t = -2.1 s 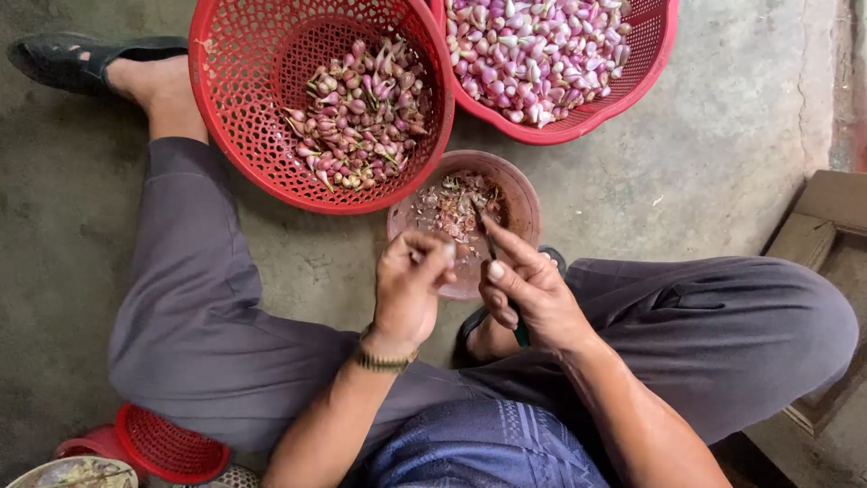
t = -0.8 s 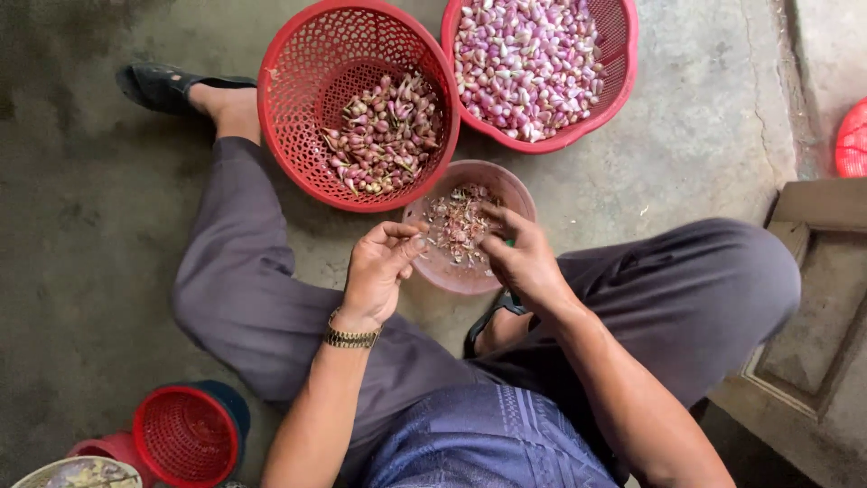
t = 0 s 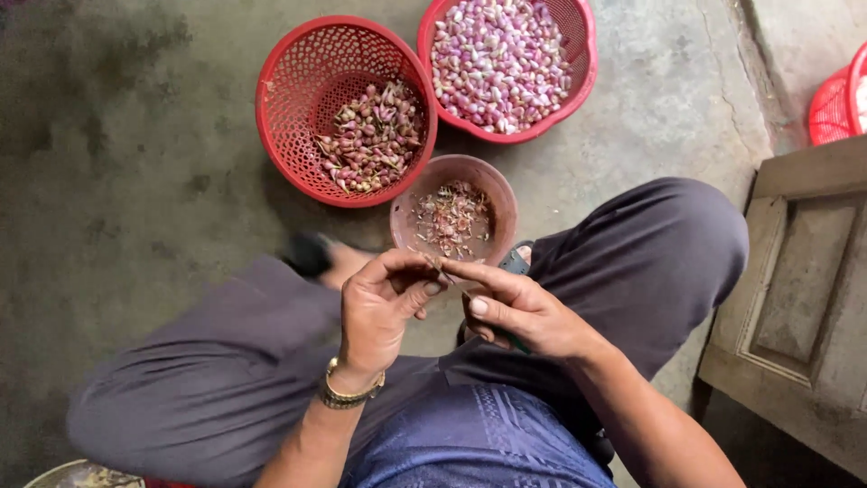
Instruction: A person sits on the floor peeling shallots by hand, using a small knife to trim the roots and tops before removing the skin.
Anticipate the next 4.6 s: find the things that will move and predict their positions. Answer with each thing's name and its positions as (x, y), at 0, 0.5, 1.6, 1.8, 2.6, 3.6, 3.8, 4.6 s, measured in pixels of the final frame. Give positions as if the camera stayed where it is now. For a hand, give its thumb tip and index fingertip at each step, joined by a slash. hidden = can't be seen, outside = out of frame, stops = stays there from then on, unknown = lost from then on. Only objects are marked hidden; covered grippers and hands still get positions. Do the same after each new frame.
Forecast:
small knife with green handle: (477, 304) (468, 257) (456, 206) stops
small shallot: (436, 270) (433, 243) (428, 187) (436, 193) (427, 186) (428, 196) (433, 201) (429, 195)
left hand: (440, 285)/(427, 262) (440, 254)/(429, 238) (444, 193)/(435, 191) (447, 199)/(435, 194) (439, 189)/(423, 184) (433, 199)/(425, 190) (436, 204)/(428, 195) (429, 197)/(424, 190)
right hand: (475, 302)/(441, 263) (482, 264)/(448, 236) (456, 220)/(438, 185) (459, 216)/(441, 188) (456, 225)/(438, 190) stops

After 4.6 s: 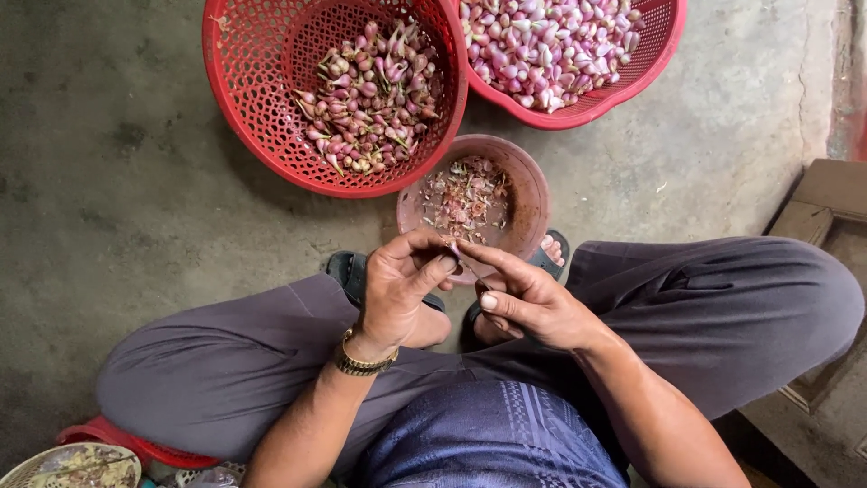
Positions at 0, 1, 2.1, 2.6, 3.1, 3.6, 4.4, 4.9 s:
small knife with green handle: (484, 283) (493, 276) (515, 251) (498, 255) (494, 256) (478, 283) (486, 281) (490, 276)
small shallot: (451, 252) (454, 250) (484, 172) hidden hidden hidden hidden hidden
small shallot: hidden hidden hidden hidden (423, 170) (445, 248) (455, 255) (459, 253)
left hand: (452, 259)/(444, 242) (450, 256)/(446, 235) (470, 173)/(480, 156) (383, 170)/(384, 166) (423, 172)/(426, 156) (444, 255)/(441, 237) (464, 265)/(450, 254) (456, 261)/(453, 244)
right hand: (487, 300)/(461, 246) (494, 285)/(476, 243) (514, 240)/(508, 197) (491, 255)/(487, 203) (497, 254)/(479, 209) (483, 299)/(459, 240) (485, 291)/(460, 247) (492, 283)/(469, 250)

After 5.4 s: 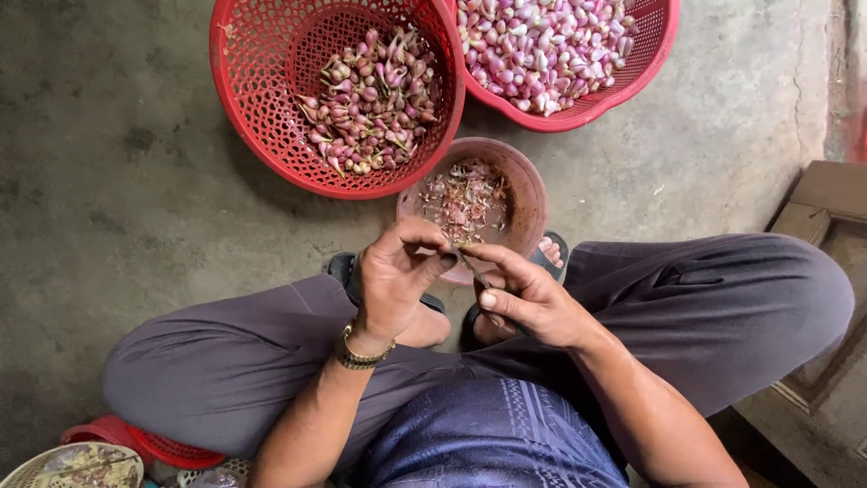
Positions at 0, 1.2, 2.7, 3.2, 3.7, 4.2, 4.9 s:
small knife with green handle: (484, 283) (485, 279) (491, 269) (518, 241) (507, 252) (497, 256) (480, 283)
small shallot: (451, 252) (454, 250) (450, 239) (470, 177) hidden hidden hidden
small shallot: hidden hidden hidden hidden hidden (437, 188) (448, 250)
left hand: (457, 254)/(442, 239) (451, 254)/(445, 235) (442, 243)/(438, 234) (458, 177)/(463, 163) (374, 154)/(374, 146) (435, 187)/(442, 169) (449, 262)/(439, 241)
right hand: (488, 299)/(466, 251) (488, 288)/(464, 248) (491, 276)/(476, 232) (514, 233)/(513, 193) (501, 244)/(498, 205) (500, 254)/(483, 214) (484, 299)/(459, 249)

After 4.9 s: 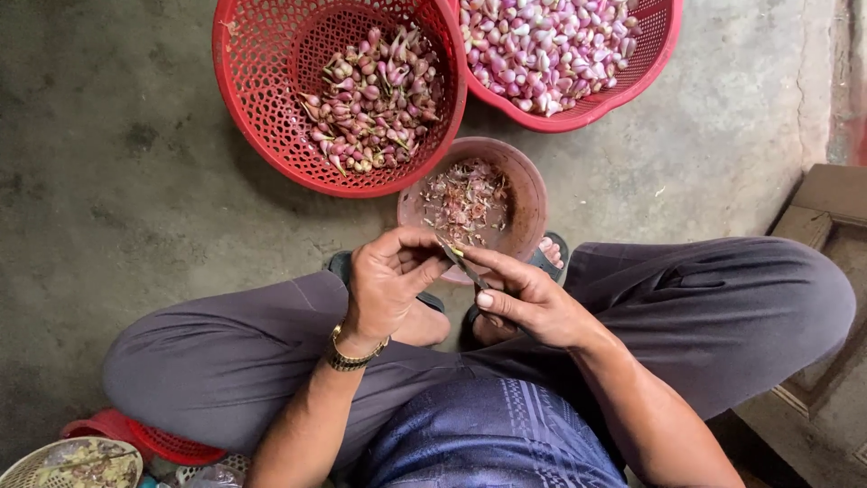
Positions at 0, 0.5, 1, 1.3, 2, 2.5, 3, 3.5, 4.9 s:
small knife with green handle: (481, 285) (483, 280) (488, 282) (482, 283) (493, 271) (489, 280) (489, 276) (506, 257) (503, 269)
left hand: (450, 263)/(440, 242) (467, 267)/(454, 258) (437, 242)/(436, 227) (462, 256)/(447, 246) (447, 248)/(452, 235) (460, 256)/(449, 235) (463, 255)/(450, 232) (449, 241)/(443, 237) (414, 167)/(415, 154)
right hand: (485, 300)/(459, 250) (487, 290)/(462, 251) (489, 302)/(468, 243) (488, 299)/(465, 250) (494, 281)/(479, 238) (492, 289)/(467, 248) (493, 285)/(474, 243) (504, 254)/(495, 209) (496, 255)/(490, 206)

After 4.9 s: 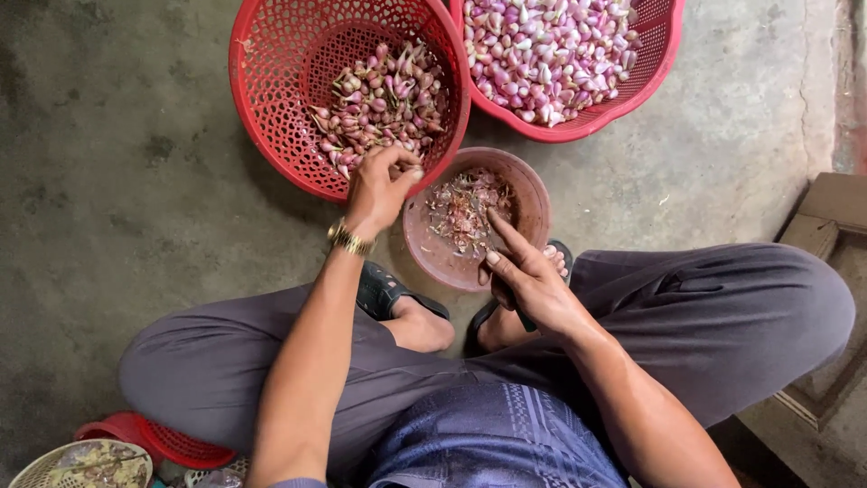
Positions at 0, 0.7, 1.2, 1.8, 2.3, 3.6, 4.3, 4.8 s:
small knife with green handle: (501, 271) (476, 283) (478, 278) (495, 266) (480, 278) (483, 278) (487, 265) (498, 258)
small shallot: (415, 167) (441, 250) (451, 255) (439, 238) (451, 250) (453, 244) (453, 240) (441, 240)
left hand: (416, 174)/(417, 162) (454, 262)/(445, 248) (462, 262)/(445, 260) (435, 240)/(442, 224) (460, 256)/(443, 245) (452, 249)/(447, 234) (451, 247)/(445, 223) (445, 246)/(431, 244)
right hand: (494, 257)/(488, 210) (476, 300)/(453, 250) (478, 288)/(455, 250) (496, 271)/(479, 230) (482, 289)/(460, 243) (485, 291)/(463, 234) (490, 273)/(470, 234) (496, 256)/(483, 214)

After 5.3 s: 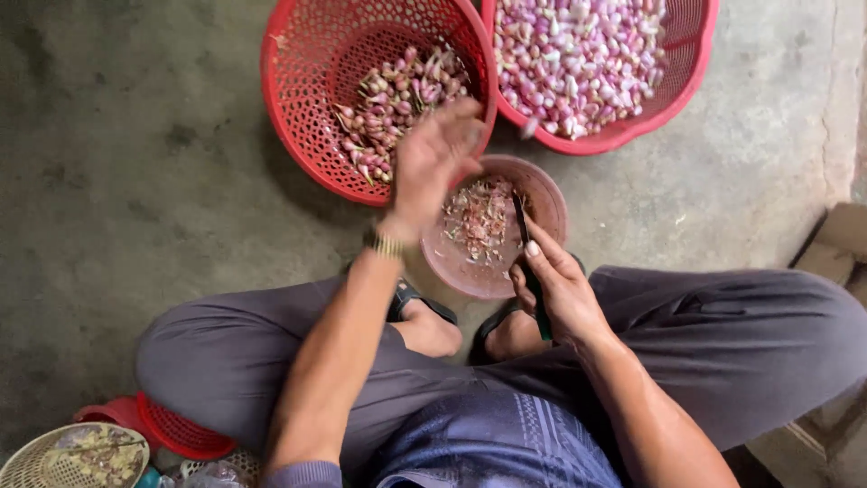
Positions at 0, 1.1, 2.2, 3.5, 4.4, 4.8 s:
small knife with green handle: (530, 260) (505, 271) (507, 279) (510, 279) (541, 275) (540, 275)
small shallot: hidden (473, 236) (482, 255) (492, 263) (472, 241) (472, 239)
left hand: (478, 126)/(476, 105) (479, 247)/(472, 227) (484, 265)/(479, 249) (491, 265)/(491, 263) (471, 245)/(470, 222) (469, 245)/(467, 221)
right hand: (532, 247)/(521, 213) (510, 276)/(487, 234) (505, 284)/(488, 248) (509, 278)/(494, 246) (557, 263)/(526, 217) (555, 258)/(528, 218)

